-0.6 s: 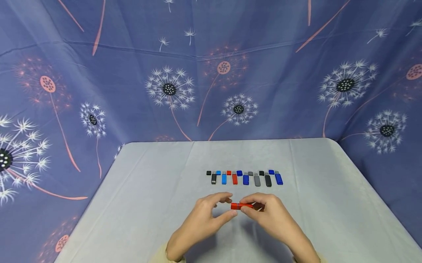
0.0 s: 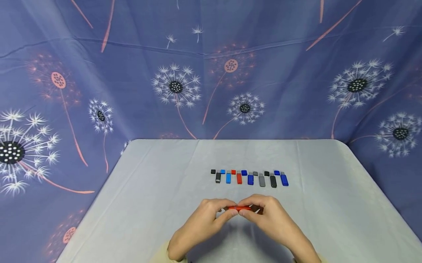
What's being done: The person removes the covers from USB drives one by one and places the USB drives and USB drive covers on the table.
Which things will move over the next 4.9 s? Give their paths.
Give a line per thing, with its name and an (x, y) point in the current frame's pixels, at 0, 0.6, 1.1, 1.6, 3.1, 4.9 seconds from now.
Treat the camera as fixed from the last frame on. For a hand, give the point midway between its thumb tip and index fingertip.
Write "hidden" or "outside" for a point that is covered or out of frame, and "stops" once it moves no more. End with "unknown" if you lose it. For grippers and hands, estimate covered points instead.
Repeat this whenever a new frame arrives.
red USB drive: (244, 208) (243, 208) (242, 206) (243, 203) (246, 199) (291, 170)
red USB drive cover: (233, 208) (231, 208) (230, 207) (231, 204) (237, 198) (195, 175)
left hand: (245, 212) (242, 216) (241, 215) (240, 212) (241, 204) (202, 179)
right hand: (241, 212) (240, 213) (239, 212) (240, 210) (248, 202) (298, 175)

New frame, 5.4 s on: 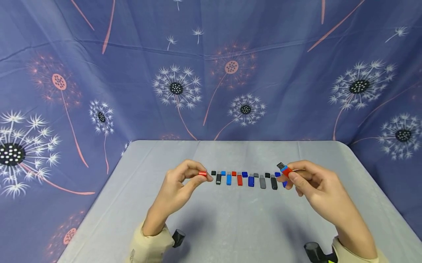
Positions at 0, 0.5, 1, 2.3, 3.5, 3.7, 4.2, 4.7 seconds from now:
red USB drive: (286, 170) (276, 168) (264, 173) (250, 166) (238, 165) (236, 166) (233, 167) (228, 168)
left hand: (210, 176) (211, 174) (210, 178) (211, 170) (210, 167) (209, 167) stops
right hand: (291, 174) (282, 171) (270, 174) (256, 167) (244, 166) (242, 167) (239, 168) (233, 168)

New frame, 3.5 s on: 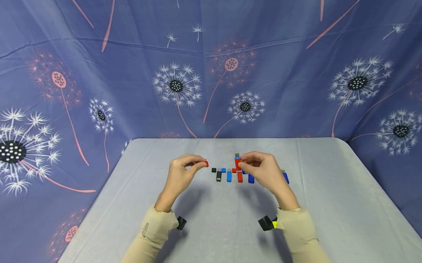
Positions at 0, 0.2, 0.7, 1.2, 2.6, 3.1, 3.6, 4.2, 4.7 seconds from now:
red USB drive: (238, 162) (236, 163) (233, 164) (228, 165) (213, 168) (209, 169) (209, 172) (209, 176) hidden
red USB drive cover: (206, 164) (205, 164) (206, 164) (203, 165) (198, 166) (199, 166) (200, 163) (202, 167) hidden
left hand: (211, 164) (210, 164) (209, 163) (207, 163) (201, 164) (203, 164) (205, 162) (207, 166) unknown
right hand: (244, 163) (242, 164) (239, 165) (233, 165) (218, 167) (213, 168) (213, 171) (213, 176) unknown

